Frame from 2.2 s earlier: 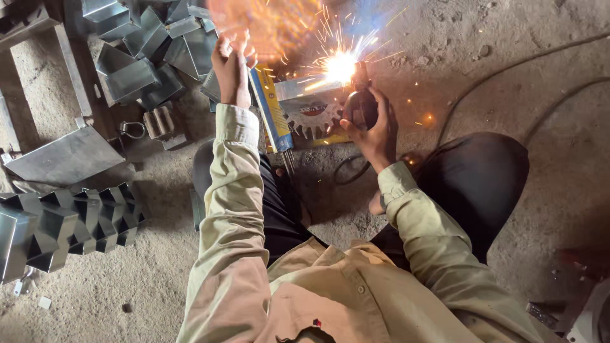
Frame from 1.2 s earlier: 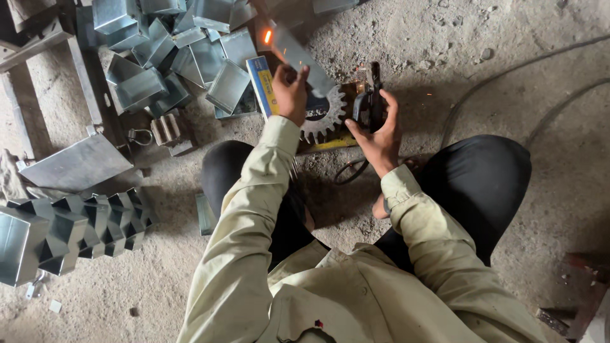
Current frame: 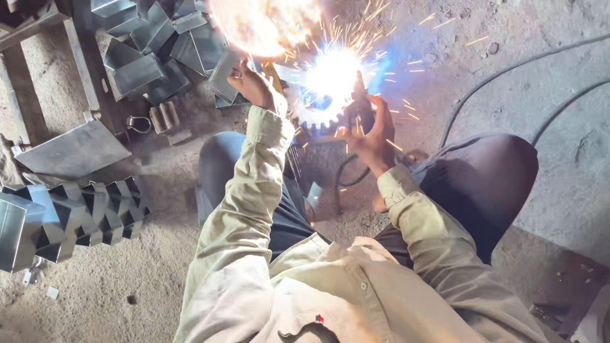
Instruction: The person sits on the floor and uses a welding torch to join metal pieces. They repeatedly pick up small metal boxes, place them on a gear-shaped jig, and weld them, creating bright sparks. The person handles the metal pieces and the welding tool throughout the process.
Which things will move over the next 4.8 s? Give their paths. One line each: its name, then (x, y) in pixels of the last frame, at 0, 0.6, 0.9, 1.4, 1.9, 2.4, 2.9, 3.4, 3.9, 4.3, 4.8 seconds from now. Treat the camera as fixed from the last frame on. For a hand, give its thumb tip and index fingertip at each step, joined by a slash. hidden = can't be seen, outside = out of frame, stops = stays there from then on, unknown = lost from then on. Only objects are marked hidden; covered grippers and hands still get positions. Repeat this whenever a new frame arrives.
black welding electrode holder: (359, 103) (361, 101) (358, 101) (368, 109) (377, 94) (379, 95) (377, 98) (363, 98) (368, 102) (370, 101) (372, 98)
small sheet-metal box: (303, 76) (303, 76) (303, 76) (306, 71) (308, 68) (321, 57) (326, 90) (314, 90) stops
left hand: (241, 59)/(241, 65) (239, 59)/(239, 63) (240, 60)/(240, 64) (245, 66)/(244, 68) (298, 64)/(305, 73) (314, 82)/(323, 76) (331, 77)/(331, 83) (254, 62)/(255, 51) (263, 59)/(262, 55) (261, 61)/(261, 54) (258, 56)/(251, 49)
right hand: (343, 128)/(368, 96) (343, 127)/(368, 94) (342, 126)/(368, 94) (349, 119)/(374, 93) (353, 118)/(388, 88) (353, 118)/(388, 89) (353, 119)/(386, 88) (346, 124)/(376, 91) (348, 125)/(377, 94) (350, 125)/(377, 94) (351, 120)/(380, 91)

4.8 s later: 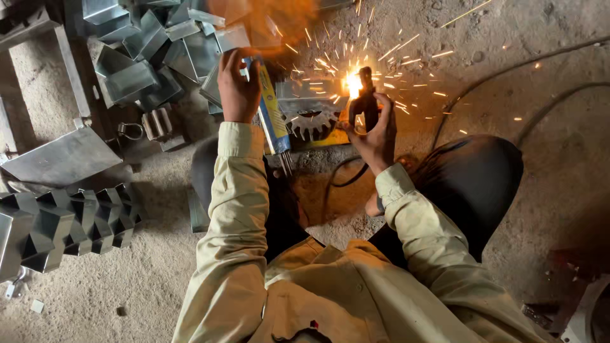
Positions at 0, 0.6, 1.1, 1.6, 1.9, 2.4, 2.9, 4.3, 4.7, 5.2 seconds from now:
black welding electrode holder: (366, 102) (371, 105) (356, 108) (350, 114) (348, 116) (346, 117) (355, 124) (347, 121) (352, 111) (347, 121)
small sheet-metal box: (311, 93) (319, 89) (297, 85) (304, 84) (302, 89) (295, 92) stops
left hand: (255, 61)/(248, 54) (326, 105)/(306, 87) (301, 81)/(298, 81) (291, 81)/(284, 90) (273, 79)/(265, 87) (241, 79)/(235, 86) (245, 78)/(238, 84) (250, 72)/(242, 75) (248, 76)/(244, 80) (246, 87)/(241, 92)
right hand: (346, 123)/(374, 95) (348, 124)/(381, 95) (337, 132)/(367, 100) (334, 140)/(363, 110) (333, 144)/(361, 109) (332, 145)/(358, 111) (356, 125)/(361, 112) (334, 141)/(358, 110) (343, 130)/(364, 98) (332, 143)/(361, 110)

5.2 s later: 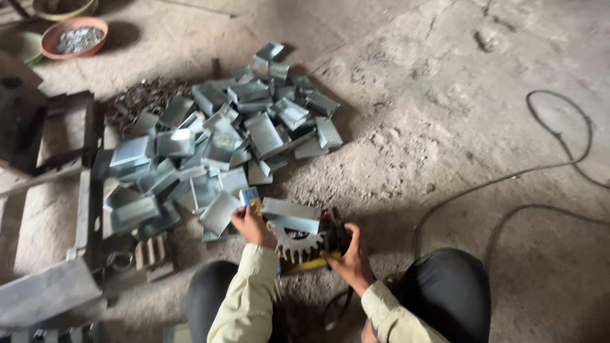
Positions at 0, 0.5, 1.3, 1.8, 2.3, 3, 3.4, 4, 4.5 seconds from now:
black welding electrode holder: (334, 233) (333, 234) (336, 232) (337, 233) (339, 225) (354, 223) (362, 227) (367, 233) (364, 235)
small sheet-metal box: (291, 215) (291, 215) (291, 215) (291, 215) (291, 215) (293, 212) (276, 155) (290, 191) (290, 191)
left hand: (249, 206)/(244, 210) (278, 213)/(275, 208) (281, 236)/(276, 225) (280, 236)/(277, 225) (275, 227)/(270, 222) (283, 210)/(288, 212) (248, 154)/(250, 151) outside outside
right hand: (322, 253)/(345, 225) (321, 251)/(340, 222) (323, 249)/(340, 221) (325, 247)/(339, 219) (327, 241)/(346, 215) (340, 235)/(363, 211) (345, 237)/(368, 215) (374, 220)/(364, 223) (364, 223)/(359, 229)

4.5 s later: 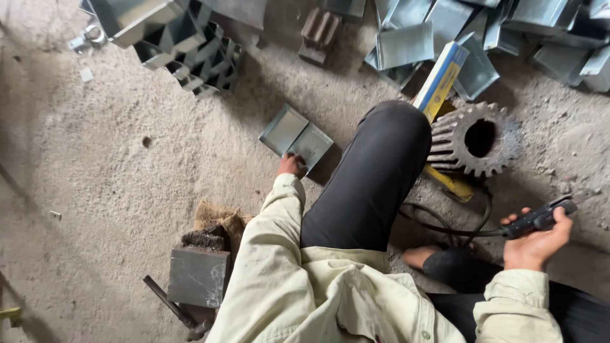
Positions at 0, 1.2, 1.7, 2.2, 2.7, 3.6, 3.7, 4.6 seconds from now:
black welding electrode holder: (539, 218) (540, 223) (558, 208) (568, 205) (567, 205) (586, 212) (594, 218) (560, 198)
small sheet-metal box: (311, 148) (383, 25) (547, 146) (552, 164) (547, 155) (547, 155) (547, 155) (542, 127)
left hand: (307, 169)/(305, 160) (359, 69)/(345, 28) (508, 140)/(536, 118) (509, 155)/(548, 126) (538, 82)/(543, 72) (538, 51)/(540, 48) (544, 57)/(552, 57) (534, 124)/(524, 121)
right hand: (561, 213)/(539, 208) (551, 216)/(549, 215) (533, 202)/(576, 211) (521, 204)/(590, 212) (521, 205)/(592, 213) (537, 207)/outside (543, 209)/outside (517, 198)/(579, 205)

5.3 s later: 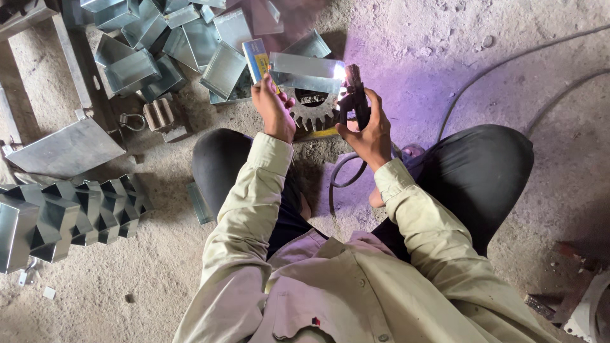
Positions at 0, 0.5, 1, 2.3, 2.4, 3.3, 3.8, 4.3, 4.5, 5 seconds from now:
black welding electrode holder: (356, 98) (359, 103) (368, 94) (367, 95) (366, 94) (363, 97) (366, 96) (388, 88) (382, 91) (362, 97)
small sheet-metal box: (305, 71) (305, 71) (305, 71) (331, 86) (331, 83) (317, 89) (317, 89) (317, 89) (330, 84) (306, 69)
left hand: (266, 75)/(268, 83) (259, 73)/(260, 81) (270, 78)/(272, 85) (327, 77)/(329, 75) (324, 77)/(326, 73) (261, 57)/(257, 54) (259, 55)/(255, 44) (287, 54)/(279, 35) (331, 98)/(322, 77) (306, 68)/(303, 68)
right hand: (338, 127)/(363, 90) (340, 122)/(365, 92) (347, 118)/(380, 85) (348, 119)/(380, 86) (349, 120)/(381, 86) (344, 119)/(373, 85) (347, 122)/(373, 90) (365, 105)/(402, 84) (361, 110)/(395, 87) (345, 123)/(376, 91)

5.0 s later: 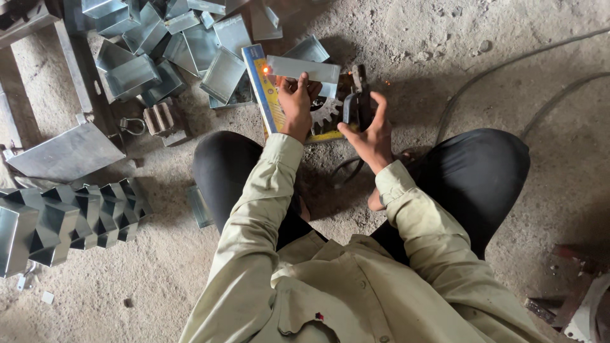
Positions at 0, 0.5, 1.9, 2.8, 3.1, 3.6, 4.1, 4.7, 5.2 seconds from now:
black welding electrode holder: (358, 100) (352, 107) (368, 99) (363, 109) (363, 101) (358, 112) (358, 122) (364, 101) (357, 95)
small sheet-metal box: (303, 73) (305, 78) (295, 87) hidden hidden hidden hidden hidden hidden
small sheet-metal box: (199, 207) (199, 207) (199, 207) (183, 224) (181, 227) (169, 222) (180, 213) (216, 88) (310, 74)
left hand: (303, 73)/(301, 72) (283, 78)/(281, 83) (278, 94)/(294, 98) (196, 154)/(191, 150) (219, 233)/(206, 233) (230, 217)/(216, 214) (214, 207)/(210, 205) (295, 72)/(279, 44) (315, 100)/(311, 66)
right hand: (342, 126)/(372, 94) (338, 132)/(362, 97) (346, 116)/(377, 87) (351, 128)/(376, 98) (356, 122)/(374, 96) (349, 123)/(370, 98) (350, 133)/(371, 110) (355, 112)/(373, 94) (344, 118)/(372, 87)

